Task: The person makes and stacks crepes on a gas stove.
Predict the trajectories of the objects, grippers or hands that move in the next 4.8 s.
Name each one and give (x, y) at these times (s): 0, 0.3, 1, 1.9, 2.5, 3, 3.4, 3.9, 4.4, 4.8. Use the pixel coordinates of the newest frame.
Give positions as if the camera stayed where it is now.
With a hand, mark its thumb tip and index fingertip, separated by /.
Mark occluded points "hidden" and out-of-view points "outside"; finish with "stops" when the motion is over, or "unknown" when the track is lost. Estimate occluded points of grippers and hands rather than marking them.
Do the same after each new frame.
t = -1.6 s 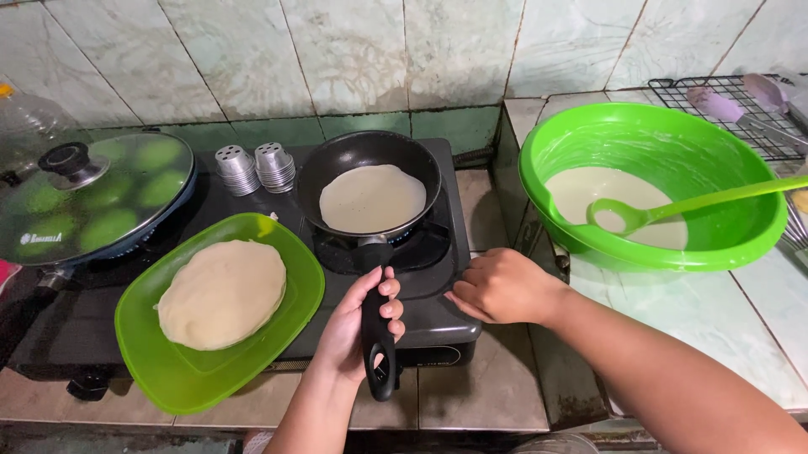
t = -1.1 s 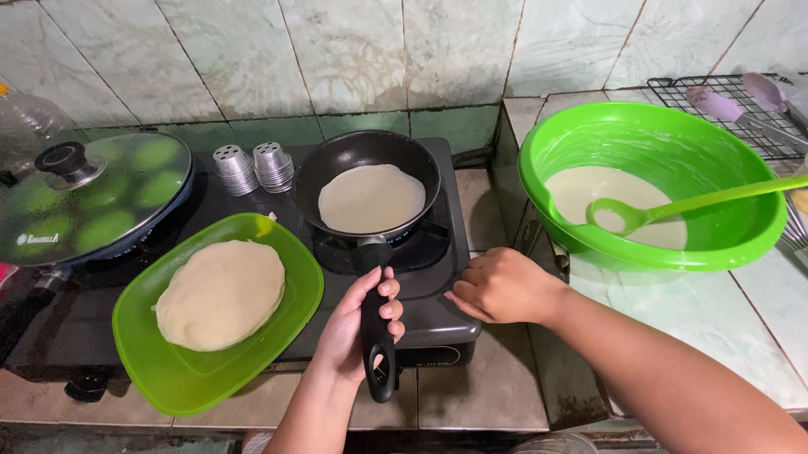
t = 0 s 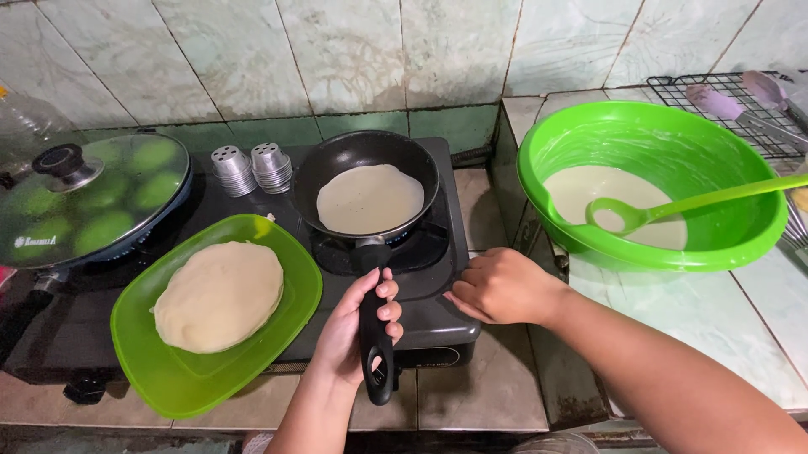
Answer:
green plastic ladle: (688, 203) (688, 203) (688, 203) (688, 203) (688, 203) (688, 203) (688, 203) (695, 192) (703, 155) (703, 158)
left hand: (371, 274)/(386, 275) (370, 274)/(386, 275) (370, 275)/(385, 274) (370, 274)/(383, 279) (378, 274)/(392, 278) (366, 284)/(397, 294) (412, 326)/(424, 350) (518, 177)/(485, 158) (543, 200)/(529, 161) (536, 208)/(526, 182)
right hand: (450, 298)/(478, 297) (449, 299)/(479, 298) (449, 299)/(478, 297) (449, 299)/(476, 296) (449, 298)/(477, 295) (450, 296)/(479, 296) (457, 288)/(485, 291) outside (794, 111)/(788, 118) (778, 121)/(785, 125)

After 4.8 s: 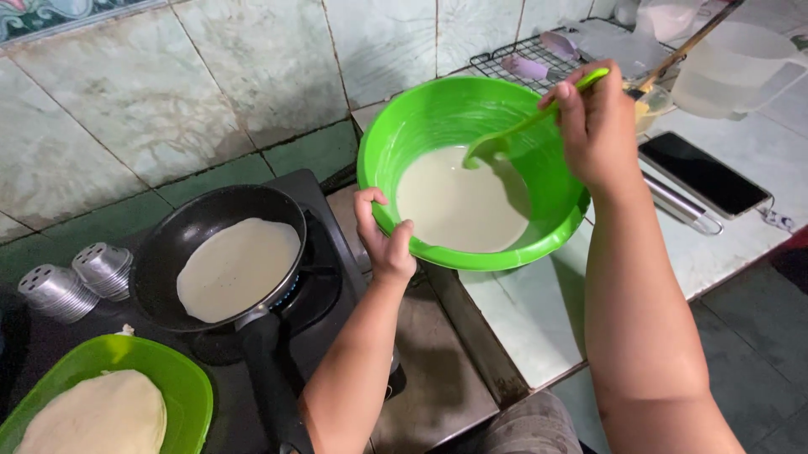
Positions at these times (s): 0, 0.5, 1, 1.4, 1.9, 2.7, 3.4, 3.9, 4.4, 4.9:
green plastic ladle: (526, 126) (518, 158) (500, 130) (479, 135) (477, 168) (523, 137) (463, 144) (474, 177) (480, 155) (489, 144)
right hand: (567, 79)/(574, 81) (549, 91)/(554, 98) (525, 102)/(544, 95) (475, 140)/(482, 125) (507, 136)/(521, 127) (547, 98)/(566, 87) (465, 160)/(468, 145) (501, 159)/(524, 145) (512, 126)/(533, 114) (530, 116)/(551, 111)

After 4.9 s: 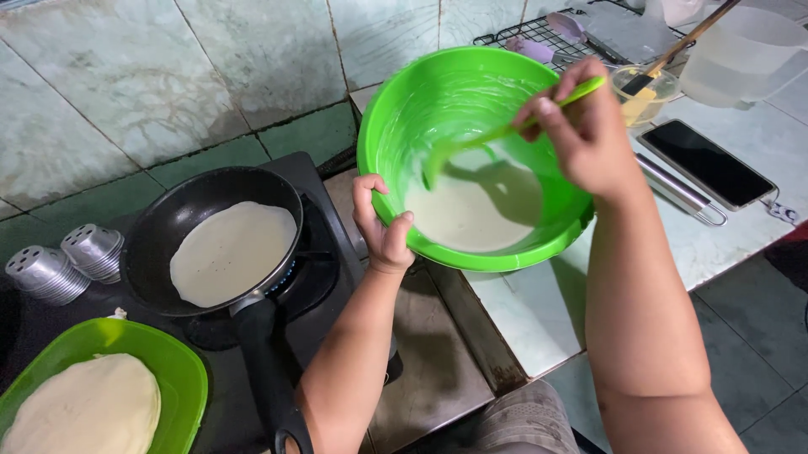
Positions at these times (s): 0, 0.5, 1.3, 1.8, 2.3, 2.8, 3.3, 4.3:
green plastic ladle: (500, 132) (500, 112) (511, 148) (528, 104) (497, 127) (463, 153) (492, 116) (554, 143)
right hand: (543, 104)/(565, 99) (532, 103)/(557, 98) (553, 94)/(565, 92) (575, 77)/(594, 80) (500, 126)/(505, 109) (489, 144)/(509, 131) (525, 105)/(550, 102) (568, 86)/(588, 81)

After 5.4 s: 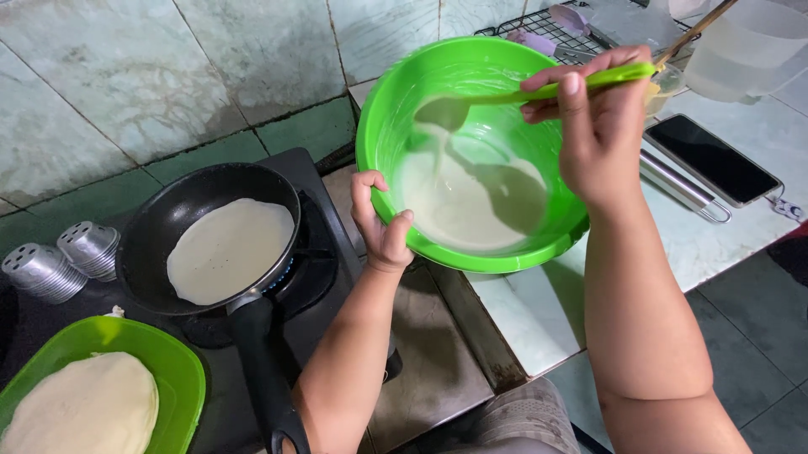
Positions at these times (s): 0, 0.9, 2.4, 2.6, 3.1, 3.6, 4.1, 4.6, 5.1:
green plastic ladle: (518, 97) (468, 140) (524, 112) (492, 115) (505, 135) (509, 109) (557, 138) (529, 122) (546, 102)
right hand: (568, 79)/(587, 79) (492, 130)/(511, 123) (538, 92)/(556, 77) (502, 114)/(508, 99) (532, 121)/(553, 109) (532, 105)/(555, 95) (567, 83)/(585, 77) (587, 67)/(590, 69) (579, 74)/(589, 65)

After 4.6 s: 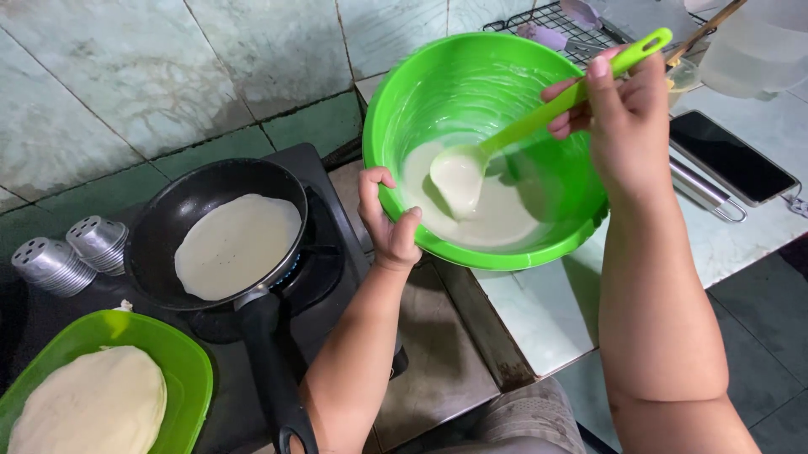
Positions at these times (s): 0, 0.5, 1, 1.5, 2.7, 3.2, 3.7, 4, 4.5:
green plastic ladle: (537, 120) (555, 100) (492, 118) (521, 115) (532, 101) (566, 131) (524, 148) (544, 121) (570, 126)
right hand: (597, 64)/(601, 66) (589, 71)/(599, 63) (501, 121)/(496, 116) (563, 96)/(565, 101) (578, 84)/(579, 90) (589, 72)/(601, 75) (568, 92)/(557, 106) (616, 67)/(598, 78) (621, 70)/(628, 62)

